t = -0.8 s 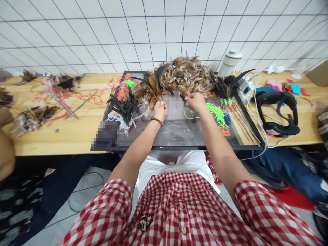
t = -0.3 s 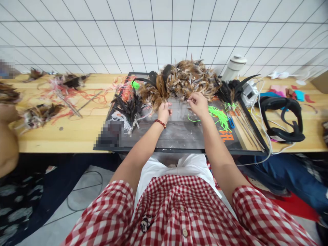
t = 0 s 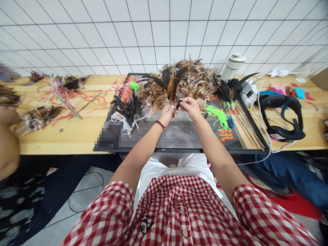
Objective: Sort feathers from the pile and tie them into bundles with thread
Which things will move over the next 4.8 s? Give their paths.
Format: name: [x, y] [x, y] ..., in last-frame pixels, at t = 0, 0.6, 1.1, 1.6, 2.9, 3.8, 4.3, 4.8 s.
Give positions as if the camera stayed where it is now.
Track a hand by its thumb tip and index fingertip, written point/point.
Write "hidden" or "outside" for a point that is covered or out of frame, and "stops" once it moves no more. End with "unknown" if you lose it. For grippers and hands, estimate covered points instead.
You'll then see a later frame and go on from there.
brown and black feather bundle: [171, 86] [171, 88] [178, 94] [165, 97] [158, 93] [167, 93] [167, 94] [163, 94]
left hand: [176, 104]/[175, 108] [174, 105]/[174, 108] [180, 109]/[180, 112] [173, 108]/[172, 106] [171, 107]/[170, 106] [175, 106]/[176, 108] [175, 105]/[176, 107] [170, 104]/[171, 106]
right hand: [178, 103]/[183, 105] [180, 97]/[186, 103] [176, 103]/[180, 108] [172, 112]/[174, 113] [207, 93]/[208, 95] [171, 112]/[175, 101] [171, 112]/[176, 95] [170, 113]/[171, 110]

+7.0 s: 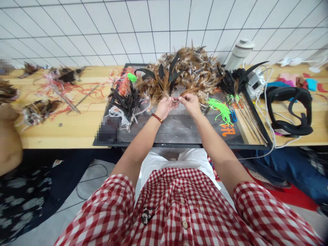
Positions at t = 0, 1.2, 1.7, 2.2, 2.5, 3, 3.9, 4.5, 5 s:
brown and black feather bundle: [166, 82] [188, 85] [191, 85] [185, 113] [178, 118] [166, 123] [166, 124] [167, 122] [166, 125]
left hand: [173, 96]/[172, 100] [182, 105]/[183, 109] [180, 103]/[179, 107] [175, 96]/[176, 98] [171, 96]/[173, 98] [175, 100]/[175, 105] [177, 102]/[177, 105] [172, 97]/[173, 102] [177, 103]/[175, 107]

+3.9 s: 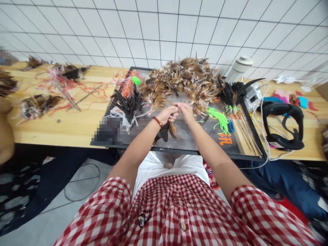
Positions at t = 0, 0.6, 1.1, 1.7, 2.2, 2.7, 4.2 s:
brown and black feather bundle: [167, 128] [167, 127] [166, 129] [172, 126] [169, 126] [173, 124] [160, 122]
left hand: [178, 108]/[179, 111] [174, 103]/[175, 108] [178, 108]/[176, 113] [170, 100]/[171, 104] [170, 100]/[171, 105] [171, 100]/[172, 104] [157, 96]/[157, 101]
right hand: [178, 103]/[173, 105] [180, 101]/[172, 105] [177, 95]/[178, 94] [178, 112]/[180, 115] [179, 112]/[181, 113] [175, 108]/[179, 109] [174, 110]/[172, 106]

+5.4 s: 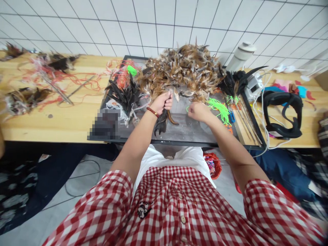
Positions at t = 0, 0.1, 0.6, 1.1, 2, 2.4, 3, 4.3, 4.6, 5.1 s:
brown and black feather bundle: [164, 118] [165, 120] [165, 120] [165, 122] [167, 120] [166, 121] [167, 119] [165, 110] [193, 94] [190, 95]
neon green string: [188, 110] [188, 109] [179, 98] [180, 100] [176, 101] [179, 104] [176, 97] [184, 99] [183, 103] [182, 105]
left hand: [172, 91]/[171, 97] [175, 91]/[172, 98] [182, 96]/[178, 100] [177, 101]/[174, 106] [177, 88]/[174, 99] [183, 99]/[178, 101] [178, 93]/[175, 98] [184, 99]/[183, 102] [184, 103]/[179, 104] [184, 103]/[181, 104]
right hand: [191, 112]/[190, 113] [189, 108]/[187, 108] [180, 98]/[181, 103] [182, 103]/[181, 105] [179, 100]/[181, 105] [183, 98]/[182, 101] unknown

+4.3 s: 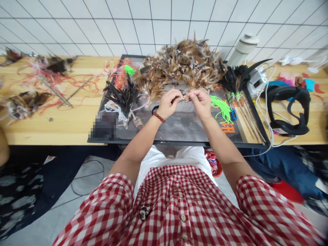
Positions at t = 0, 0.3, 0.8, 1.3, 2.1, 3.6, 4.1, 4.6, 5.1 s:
brown and black feather bundle: [164, 109] [192, 92] [190, 93] [187, 94] [188, 94] [189, 93] [190, 93] [190, 91] [197, 93]
neon green string: [183, 98] [182, 102] [182, 104] [183, 102] hidden [180, 103] [180, 103] [178, 103] [179, 98]
left hand: [183, 98]/[182, 101] [184, 101]/[179, 103] [184, 101]/[180, 103] [182, 105]/[182, 108] [185, 107]/[182, 108] [180, 101]/[181, 102] [177, 102]/[175, 103] [176, 95]/[174, 98] [181, 101]/[177, 99]
right hand: [191, 94]/[188, 97] [186, 95]/[185, 100] [181, 100]/[183, 102] [183, 98]/[181, 99] [181, 101]/[180, 101] [182, 102]/[182, 103] [185, 105]/[184, 105] [185, 103]/[183, 104] [182, 94]/[184, 101]

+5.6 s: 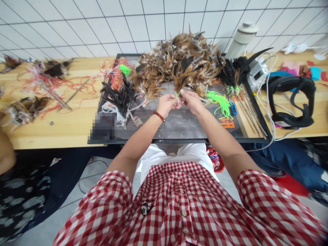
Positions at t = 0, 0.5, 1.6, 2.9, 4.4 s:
brown and black feather bundle: [182, 77] [179, 77] [177, 81] [178, 84] [176, 85]
right hand: [178, 89]/[181, 97] [177, 94]/[179, 96] [177, 99]/[178, 101] stops

